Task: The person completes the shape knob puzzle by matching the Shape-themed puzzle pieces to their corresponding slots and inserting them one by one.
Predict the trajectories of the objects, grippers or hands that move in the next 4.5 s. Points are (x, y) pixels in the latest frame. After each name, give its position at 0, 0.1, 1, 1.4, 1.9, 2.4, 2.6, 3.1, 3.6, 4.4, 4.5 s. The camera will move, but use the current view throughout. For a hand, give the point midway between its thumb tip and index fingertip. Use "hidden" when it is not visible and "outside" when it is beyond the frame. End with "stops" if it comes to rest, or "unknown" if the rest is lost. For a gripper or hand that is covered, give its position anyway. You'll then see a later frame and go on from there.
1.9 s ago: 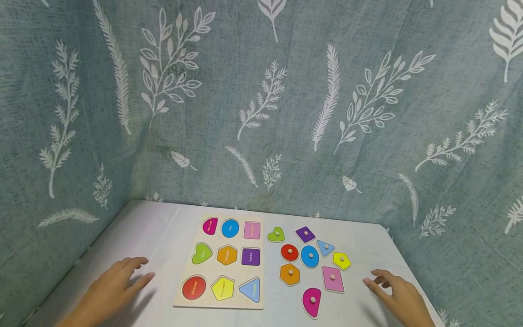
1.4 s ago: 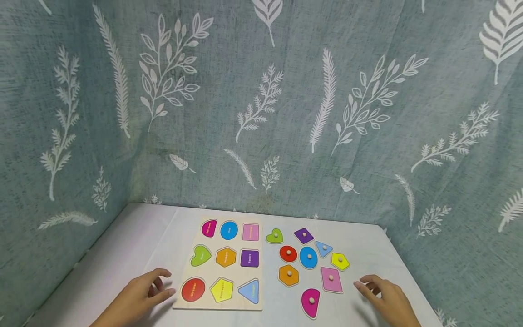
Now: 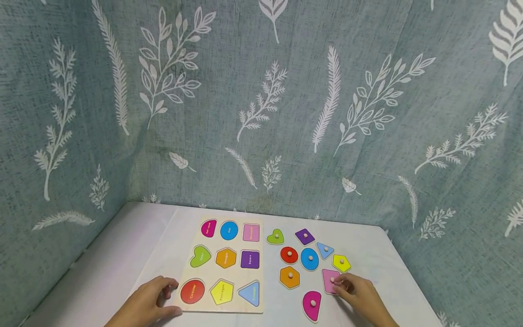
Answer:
right hand: (326, 284) (325, 285) (325, 273) (326, 260) (323, 252) stops

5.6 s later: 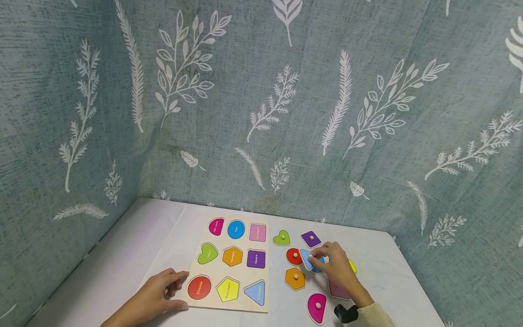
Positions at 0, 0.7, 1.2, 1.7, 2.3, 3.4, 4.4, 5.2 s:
light blue triangle puzzle piece: (308, 259) (294, 264) (285, 270) (274, 274) (263, 283) (256, 293) stops
right hand: (302, 257) (288, 262) (279, 267) (268, 271) (257, 279) (249, 289) stops

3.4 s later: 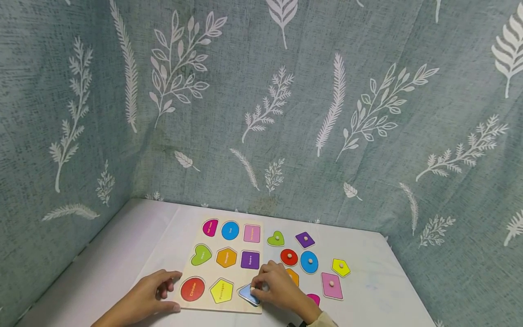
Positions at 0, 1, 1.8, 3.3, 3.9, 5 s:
right hand: (244, 290) (243, 290) (244, 289) (308, 262) (329, 265) (334, 264)

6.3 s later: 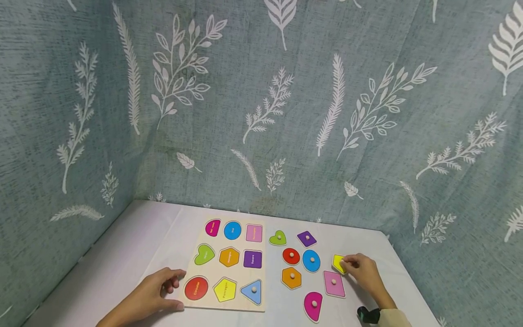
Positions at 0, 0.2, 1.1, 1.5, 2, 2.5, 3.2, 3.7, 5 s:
yellow pentagon puzzle piece: (340, 264) (337, 264) (318, 265) (313, 266) (304, 266) (294, 267) (282, 271) (276, 272) (245, 279)
right hand: (335, 261) (331, 261) (311, 262) (306, 264) (297, 264) (288, 264) (275, 269) (269, 270) (239, 277)

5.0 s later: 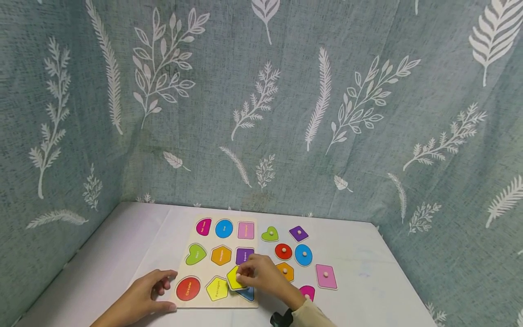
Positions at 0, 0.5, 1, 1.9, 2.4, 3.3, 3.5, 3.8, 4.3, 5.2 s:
yellow pentagon puzzle piece: (237, 278) (224, 286) (218, 288) stops
right hand: (231, 276) (219, 283) (212, 285) (211, 286) (234, 270) (271, 252) (273, 249) stops

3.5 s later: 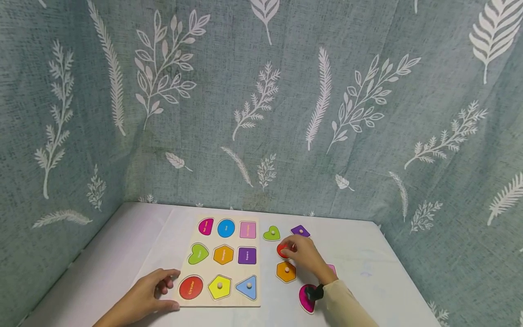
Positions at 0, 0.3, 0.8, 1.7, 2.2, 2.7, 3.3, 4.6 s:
red circle puzzle piece: (284, 250) (284, 250) (285, 250) (285, 249) (281, 249) (272, 251) (259, 254) (230, 264)
right hand: (274, 248) (276, 247) (277, 249) (278, 248) (275, 249) (266, 251) (254, 254) (225, 263)

